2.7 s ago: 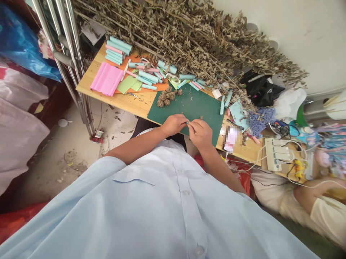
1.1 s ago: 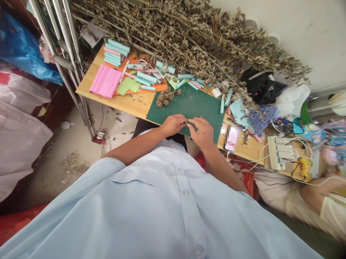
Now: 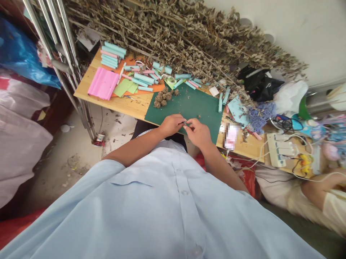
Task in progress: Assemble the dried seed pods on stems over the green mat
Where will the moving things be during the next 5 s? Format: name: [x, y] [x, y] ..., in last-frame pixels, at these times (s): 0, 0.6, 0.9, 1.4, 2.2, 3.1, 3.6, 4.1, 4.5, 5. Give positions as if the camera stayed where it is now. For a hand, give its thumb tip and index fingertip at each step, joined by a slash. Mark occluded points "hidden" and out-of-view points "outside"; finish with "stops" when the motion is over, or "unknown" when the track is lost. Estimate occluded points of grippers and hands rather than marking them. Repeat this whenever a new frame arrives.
right hand: [186, 127]/[186, 124] [199, 117]/[202, 117] [199, 116]/[199, 116] [189, 124]/[189, 123] [189, 124]/[188, 124] [190, 122]/[188, 124] [191, 123]/[187, 123] [188, 123]/[188, 123] [190, 123]/[190, 120] [190, 124]/[187, 125]

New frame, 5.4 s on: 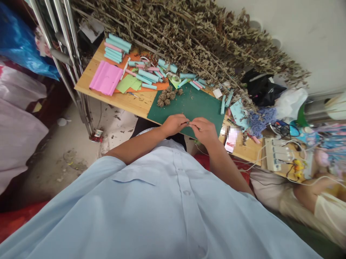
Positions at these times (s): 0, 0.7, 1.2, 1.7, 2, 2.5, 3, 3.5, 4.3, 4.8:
right hand: [192, 125]/[188, 126] [191, 126]/[189, 122] [190, 123]/[190, 124] [186, 124]/[191, 122] [190, 126]/[190, 123] [190, 127]/[186, 122] [192, 128]/[187, 125] [190, 127]/[188, 125] [194, 113]/[192, 112] [180, 94]/[176, 89]

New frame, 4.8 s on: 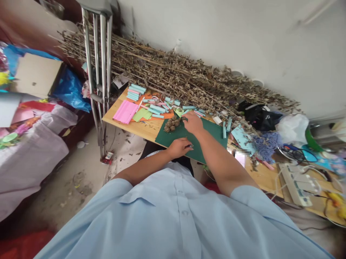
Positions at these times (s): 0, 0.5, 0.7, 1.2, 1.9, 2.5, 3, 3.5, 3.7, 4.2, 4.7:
small silver clip-like tool: [191, 147] [190, 147] [190, 146] [187, 141] [190, 139] stops
short dried plant stem: hidden hidden [195, 120] [205, 146] [205, 148] [200, 146] [201, 147] [201, 148] [201, 147] [207, 147] [206, 145]
left hand: [193, 149]/[192, 147] [192, 149]/[192, 147] [191, 148]/[192, 146] [187, 142]/[186, 141] [190, 149]/[187, 147] [200, 145]/[200, 145] stops
right hand: [184, 121]/[181, 117] [182, 118]/[180, 117] [191, 122]/[189, 120] [202, 145]/[201, 143] [202, 148]/[201, 144] [201, 149]/[200, 144] [203, 148]/[200, 147] [203, 149]/[200, 149] [202, 149]/[200, 148] [207, 145]/[205, 144] [208, 145]/[204, 142]

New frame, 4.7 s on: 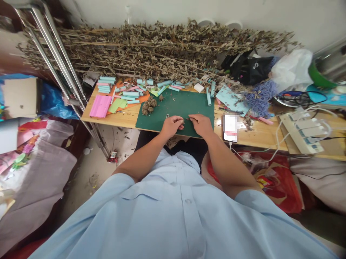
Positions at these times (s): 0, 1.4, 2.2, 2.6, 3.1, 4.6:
short dried plant stem: [190, 119] [184, 122] [190, 120] [190, 119] [193, 118] [186, 125]
left hand: [183, 121]/[184, 121] [183, 123]/[184, 123] [183, 122]/[184, 121] [183, 123]/[184, 122] [184, 125]/[186, 121] [171, 120]/[171, 118]
right hand: [192, 118]/[187, 117] [184, 124]/[184, 124] [193, 121]/[189, 121] [198, 120]/[194, 118] [198, 120]/[194, 119] [184, 124]/[183, 122]

